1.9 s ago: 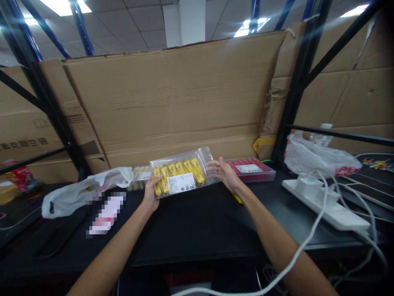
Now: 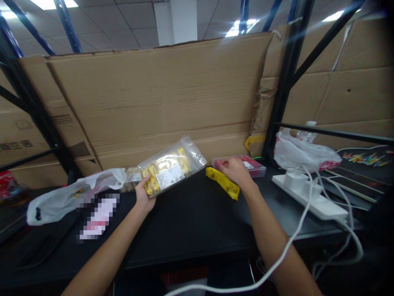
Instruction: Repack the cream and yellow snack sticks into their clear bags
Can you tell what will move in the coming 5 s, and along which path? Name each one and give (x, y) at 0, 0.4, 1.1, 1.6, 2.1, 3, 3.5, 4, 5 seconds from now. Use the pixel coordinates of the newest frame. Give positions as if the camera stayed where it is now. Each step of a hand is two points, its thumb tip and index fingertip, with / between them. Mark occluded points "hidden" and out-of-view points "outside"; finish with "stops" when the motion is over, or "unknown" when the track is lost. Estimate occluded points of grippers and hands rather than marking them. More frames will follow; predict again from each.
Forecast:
clear bag of yellow snack sticks: (170, 168) (171, 168) (174, 170) (181, 177) (179, 175) (178, 172) (170, 167) (176, 173) (173, 171)
yellow snack stick: (229, 187) (229, 187) (217, 183) (210, 156) (198, 163) (197, 159) (188, 153) (181, 167) (186, 162)
yellow snack stick: (214, 174) (214, 174) hidden hidden hidden hidden (203, 176) (209, 186) hidden
left hand: (152, 176)/(155, 170) (153, 177)/(155, 171) (154, 177)/(157, 173) (161, 180)/(159, 173) (159, 178)/(158, 173) (158, 178)/(161, 174) (152, 176)/(155, 170) (157, 178)/(157, 173) (153, 177)/(154, 173)
right hand: (221, 168)/(221, 169) (225, 175)/(222, 173) (214, 175)/(217, 175) (218, 154)/(222, 164) (209, 160)/(210, 167) (213, 156)/(217, 164) (205, 179)/(210, 180) (212, 157)/(202, 170) unknown

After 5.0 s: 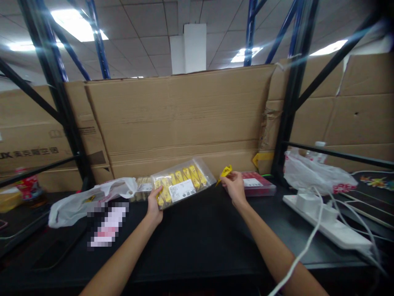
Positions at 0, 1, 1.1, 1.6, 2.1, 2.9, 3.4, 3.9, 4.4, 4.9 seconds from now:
clear bag of yellow snack sticks: (182, 183) (184, 181) (181, 179) (197, 178) (201, 182) (199, 189) stops
yellow snack stick: hidden (206, 169) (203, 164) (211, 158) (205, 160) (197, 166) stops
left hand: (164, 188)/(164, 184) (163, 187)/(165, 184) (161, 187)/(164, 183) (181, 195)/(172, 182) (192, 172)/(186, 157) (184, 167)/(184, 170) (185, 168)/(186, 166) (185, 166)/(185, 166) (185, 170)/(186, 169) (184, 169)/(189, 168)

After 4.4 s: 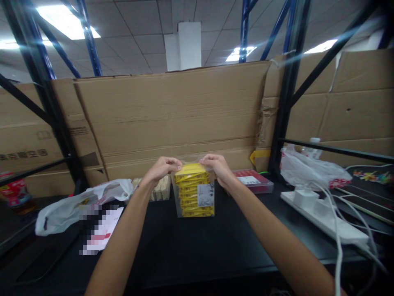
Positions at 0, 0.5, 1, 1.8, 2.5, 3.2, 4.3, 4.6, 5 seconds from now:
left hand: (182, 169)/(183, 168) (181, 169)/(186, 167) (184, 169)/(185, 168) (203, 189)/(208, 168) (200, 192)/(206, 172) (200, 194)/(206, 173) (180, 172)/(183, 168) (185, 179)/(185, 172) (185, 178)/(185, 172)
right hand: (201, 161)/(203, 164) (207, 164)/(203, 169) (209, 169)/(203, 168) (208, 163)/(203, 166) (208, 169)/(204, 169) (207, 165)/(205, 168) (206, 172)/(204, 169) (206, 172)/(204, 170) (206, 177)/(204, 170)

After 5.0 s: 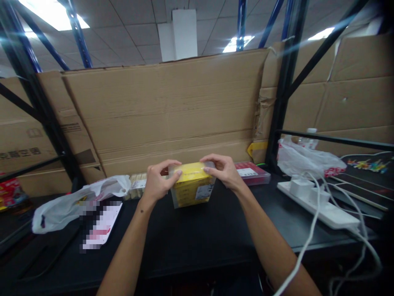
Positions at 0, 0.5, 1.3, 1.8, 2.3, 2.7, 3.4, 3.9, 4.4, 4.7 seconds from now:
clear bag of yellow snack sticks: (193, 184) (193, 185) (193, 185) (192, 185) (192, 185) (191, 183) (194, 173) (193, 178) (184, 180) (184, 180)
clear bag of red snack sticks: (249, 173) (249, 173) (249, 173) (249, 173) (249, 173) (249, 173) (249, 173) (245, 175) (220, 179) (196, 171)
left hand: (181, 172)/(181, 167) (182, 171)/(182, 166) (181, 171)/(182, 167) (181, 172)/(181, 167) (179, 171)/(180, 166) (175, 166)/(180, 162) (194, 191)/(195, 180) (194, 192)/(197, 187) (192, 180)/(202, 185) (182, 177)/(188, 180)
right hand: (203, 170)/(200, 164) (202, 168)/(201, 163) (201, 167)/(200, 163) (201, 166)/(199, 162) (201, 167)/(199, 164) (200, 169)/(196, 163) (214, 164)/(214, 163) (224, 181)/(228, 172) (205, 177)/(205, 175) (189, 201)/(182, 194)

